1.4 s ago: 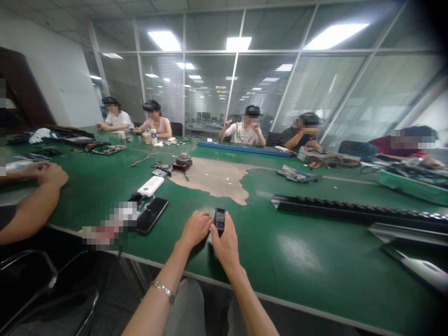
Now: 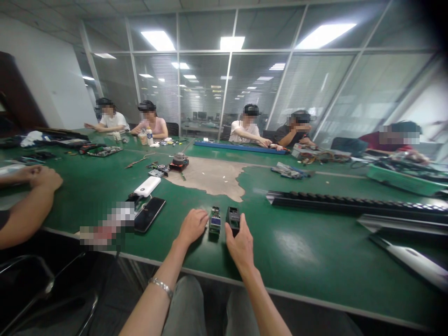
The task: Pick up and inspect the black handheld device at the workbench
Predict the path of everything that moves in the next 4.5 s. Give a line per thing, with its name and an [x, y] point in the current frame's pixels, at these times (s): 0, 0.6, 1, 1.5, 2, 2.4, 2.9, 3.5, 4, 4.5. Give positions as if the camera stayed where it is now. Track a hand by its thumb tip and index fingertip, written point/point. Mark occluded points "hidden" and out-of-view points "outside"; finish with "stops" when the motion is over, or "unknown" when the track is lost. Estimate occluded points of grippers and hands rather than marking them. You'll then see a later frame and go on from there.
black handheld device casing: [233, 220] [238, 222] [240, 222] [232, 211] [217, 212] [215, 213] [215, 216] [215, 217] [228, 205] [232, 220]
right hand: [227, 224]/[243, 214] [231, 228]/[253, 217] [234, 228]/[254, 218] [229, 216]/[250, 206] [212, 215]/[234, 204] [211, 217]/[232, 205] [209, 222]/[226, 210] [209, 221]/[226, 210] [223, 209]/[244, 198] [227, 224]/[245, 212]

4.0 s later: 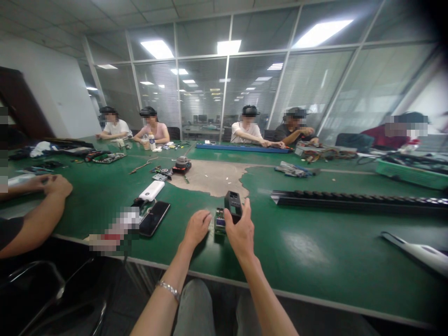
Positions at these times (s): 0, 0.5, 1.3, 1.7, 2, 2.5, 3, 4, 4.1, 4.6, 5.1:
black handheld device casing: [233, 206] [237, 222] [238, 223] [237, 215] [222, 211] [221, 216] [223, 221] [220, 220] [222, 217] [242, 221] [242, 226]
right hand: [228, 210]/[248, 199] [232, 225]/[251, 213] [233, 229]/[251, 216] [233, 219]/[253, 207] [217, 215]/[237, 202] [216, 220]/[235, 207] [217, 228]/[237, 215] [213, 222]/[232, 211] [214, 219]/[233, 207] [237, 223]/[257, 211] [236, 229]/[256, 216]

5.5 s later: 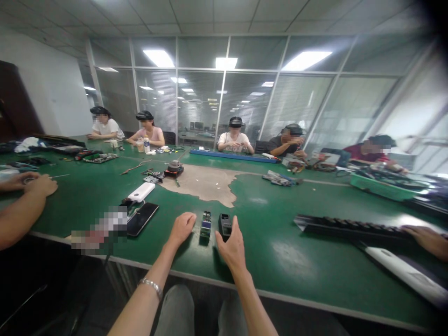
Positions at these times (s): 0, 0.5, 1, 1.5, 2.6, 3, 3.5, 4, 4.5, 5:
black handheld device casing: [225, 227] [227, 226] [213, 215] [206, 216] [206, 222] [205, 222] [204, 222] [216, 208] [230, 225] [230, 227]
right hand: [219, 231]/[237, 217] [223, 230]/[239, 220] [210, 217]/[228, 206] [201, 218]/[219, 208] [199, 226]/[218, 213] [198, 227]/[218, 214] [198, 227]/[214, 216] [211, 212]/[228, 204] [224, 230]/[240, 220] [222, 233]/[239, 221]

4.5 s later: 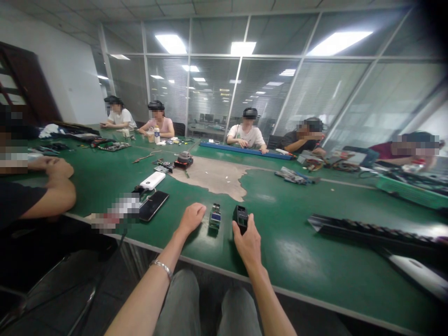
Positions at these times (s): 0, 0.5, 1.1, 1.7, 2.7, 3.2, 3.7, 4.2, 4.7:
black handheld device casing: [241, 218] [241, 220] [242, 221] [216, 206] [216, 214] [216, 213] [221, 200] [241, 218] [239, 220]
right hand: [235, 223]/[251, 214] [233, 225]/[251, 215] [238, 226]/[250, 216] [212, 210]/[227, 198] [210, 221]/[229, 210] [209, 217]/[227, 206] [216, 202]/[235, 192] [236, 221]/[252, 212] [234, 224]/[250, 213]

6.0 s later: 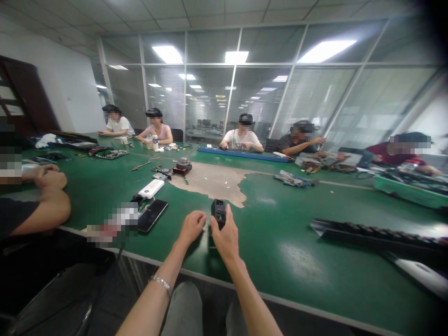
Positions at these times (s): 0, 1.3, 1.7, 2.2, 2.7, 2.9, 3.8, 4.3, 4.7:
black handheld device casing: [218, 213] [218, 223] [216, 223] [223, 215] [239, 225] [242, 227] [242, 226] [241, 227] [228, 213]
left hand: [205, 216]/[208, 218] [206, 217]/[208, 218] [205, 217]/[208, 219] [205, 217]/[207, 219] [205, 218]/[207, 220] [206, 218]/[208, 220] [215, 226]/[217, 218] [208, 219]/[210, 214] [207, 217]/[209, 216]
right hand: [215, 218]/[229, 205] [214, 230]/[225, 215] [212, 231]/[225, 218] [220, 224]/[235, 211] [234, 230]/[250, 220] [238, 231]/[254, 224] [238, 233]/[252, 223] [237, 233]/[252, 223] [226, 221]/[241, 208]

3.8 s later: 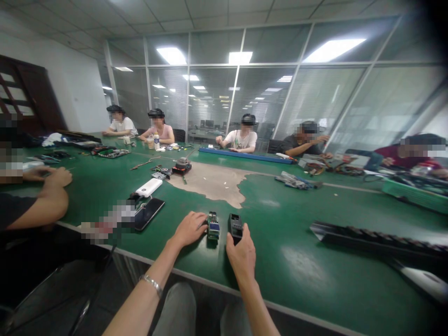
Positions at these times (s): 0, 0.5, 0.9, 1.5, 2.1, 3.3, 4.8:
black handheld device casing: [235, 227] [235, 228] [220, 212] [211, 223] [210, 223] [226, 208] [235, 227]
left hand: [208, 226]/[211, 218] [202, 218]/[204, 213] stops
right hand: [231, 234]/[246, 224] [230, 234]/[246, 224] [217, 221]/[233, 207] [207, 227]/[222, 215] [207, 230]/[218, 216] [220, 216]/[237, 204] [231, 229]/[251, 220]

